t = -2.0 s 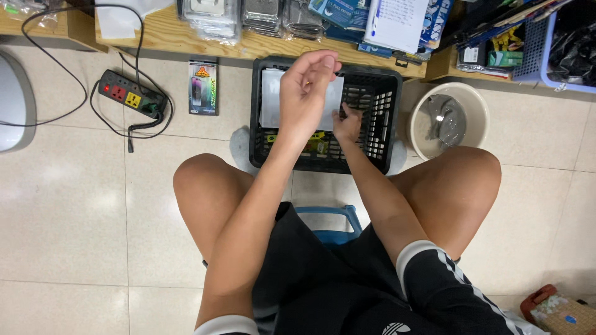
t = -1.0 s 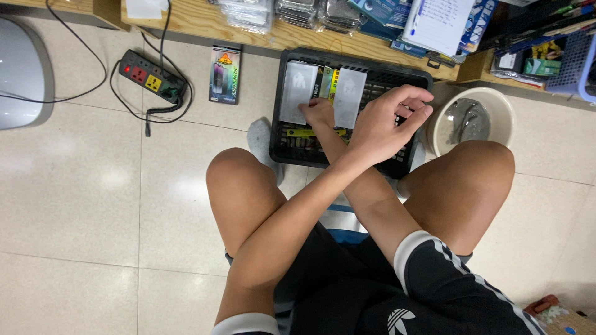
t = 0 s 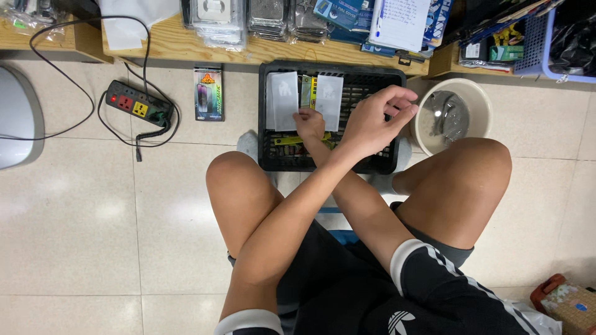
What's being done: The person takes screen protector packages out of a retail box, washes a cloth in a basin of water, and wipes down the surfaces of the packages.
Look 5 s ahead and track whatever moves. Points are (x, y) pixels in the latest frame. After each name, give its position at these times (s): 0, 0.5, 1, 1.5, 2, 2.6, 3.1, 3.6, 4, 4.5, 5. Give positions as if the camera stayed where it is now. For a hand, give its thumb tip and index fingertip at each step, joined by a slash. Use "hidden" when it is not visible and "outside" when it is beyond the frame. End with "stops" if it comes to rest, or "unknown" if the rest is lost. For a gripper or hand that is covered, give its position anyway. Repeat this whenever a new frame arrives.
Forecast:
white paper screen protector sleeve: (285, 100) (361, 50) (388, 81) (415, 88) (407, 95) (440, 120) (411, 82) (431, 56) (424, 52) (426, 49) (431, 49)
black glass screen protector with gorilla print: hidden hidden hidden (418, 40) (439, 79) (512, 82) (526, 73) (440, 79) (423, 83) stops
left hand: (413, 110)/(413, 98) (384, 61)/(342, 35) (405, 52)/(372, 27) (430, 86)/(397, 37) (397, 116)/(410, 64) (430, 143)/(435, 87) (396, 82)/(388, 61) (403, 53)/(410, 60) (402, 55)/(403, 68) (408, 56)/(407, 65) (412, 58)/(407, 73)
right hand: (296, 113)/(300, 110) (377, 77)/(381, 77) (376, 145)/(389, 106) (413, 113)/(418, 100) (457, 75)/(452, 80) (523, 118)/(494, 47) (586, 70)/(536, 28) (479, 69)/(425, 61) (463, 73)/(402, 72) (462, 76)/(391, 79) (465, 79)/(400, 78)

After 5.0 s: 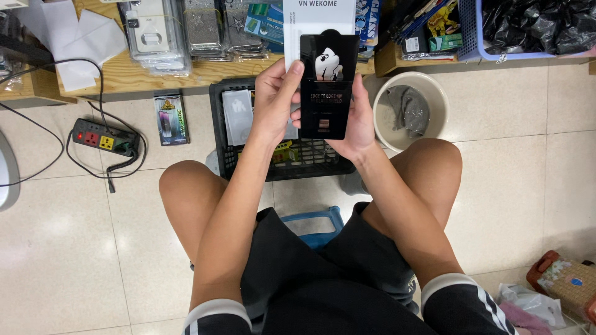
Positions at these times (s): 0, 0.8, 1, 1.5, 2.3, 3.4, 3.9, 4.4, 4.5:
white paper screen protector sleeve: (296, 56) (295, 57) (283, 52) (279, 56) (284, 55) (281, 76) (318, 110) (328, 123) (329, 123)
black glass screen protector with gorilla print: (327, 86) (319, 68) (307, 71) (308, 75) (314, 75) (312, 84) (436, 51) (397, 58) (395, 60)
left hand: (302, 64)/(304, 79) (301, 66)/(310, 60) (291, 61)/(297, 49) (290, 61)/(298, 54) (297, 62)/(303, 51) (260, 52)/(269, 56) (327, 89)/(332, 91) (342, 108)/(340, 117) (342, 110)/(340, 118)
right hand: (358, 76)/(304, 83) (315, 90)/(340, 52) (331, 81)/(334, 57) (339, 80)/(333, 61) (341, 80)/(338, 65) (305, 114)/(324, 68) (479, 57)/(434, 23) (435, 51)/(380, 35) (432, 51)/(379, 37)

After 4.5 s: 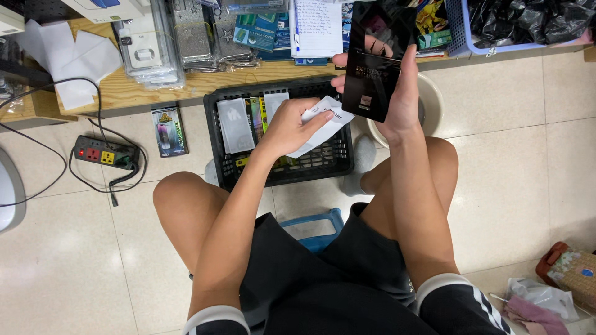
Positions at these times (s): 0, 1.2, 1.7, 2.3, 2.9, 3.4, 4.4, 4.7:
white paper screen protector sleeve: (319, 126) (330, 127) (322, 137) (310, 135) (312, 112) (292, 97) (273, 116) (272, 120)
black glass screen protector with gorilla print: (377, 61) (355, 61) (335, 83) hidden hidden hidden hidden hidden
left hand: (331, 112)/(329, 120) (335, 111)/(332, 120) (331, 107)/(334, 115) (322, 99)/(324, 105) (317, 97)/(309, 70) (296, 85)/(275, 55) (262, 91)/(239, 76) (309, 120)/(291, 98)
right hand: (411, 50)/(361, 39) (390, 55)/(348, 36) (400, 51)/(353, 53) (343, 74)/(322, 88) (332, 81)/(332, 70) (324, 81)/(328, 55) (279, 142)/(292, 126) (265, 137)/(276, 125)

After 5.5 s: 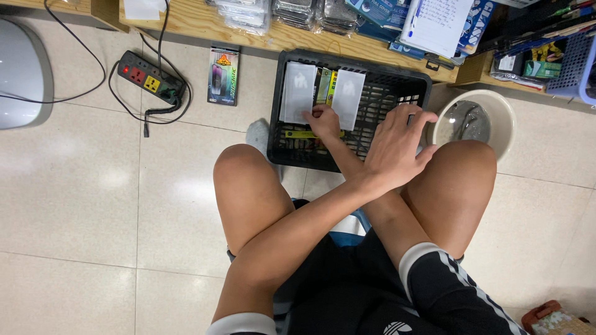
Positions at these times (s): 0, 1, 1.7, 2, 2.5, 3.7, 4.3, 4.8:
white paper screen protector sleeve: (298, 93) (296, 94) (308, 89) (374, 45) (398, 98) (421, 105) stops
black glass screen protector with gorilla print: hidden hidden hidden hidden hidden (479, 98) (476, 97) (506, 94)
left hand: (431, 147)/(431, 120) (440, 150)/(442, 120) (430, 118)/(426, 85) (405, 60)/(331, 30) (423, 76)/(400, 54) (422, 127)/(442, 79) (433, 130)/(444, 75) (423, 127)/(437, 80)
right hand: (303, 110)/(314, 107) (294, 114)/(302, 115) (323, 103)/(321, 103) (384, 91)/(387, 97) (398, 157)/(409, 133) (496, 97)/(490, 102) (512, 94)/(502, 95) (565, 85)/(552, 89)

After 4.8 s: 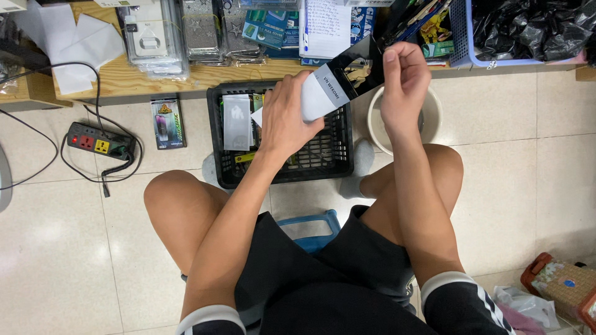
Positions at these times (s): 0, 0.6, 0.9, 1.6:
white paper screen protector sleeve: (305, 100) (324, 119) (315, 110) (289, 65)
black glass screen protector with gorilla print: (354, 72) (380, 61) (434, 40) (313, 94)
left hand: (318, 118)/(307, 76) (342, 137)/(335, 92) (335, 116)/(314, 75) (285, 62)/(292, 73)
right hand: (388, 53)/(384, 59) (381, 91)/(374, 40) (470, 52)/(451, 9) (338, 79)/(295, 92)

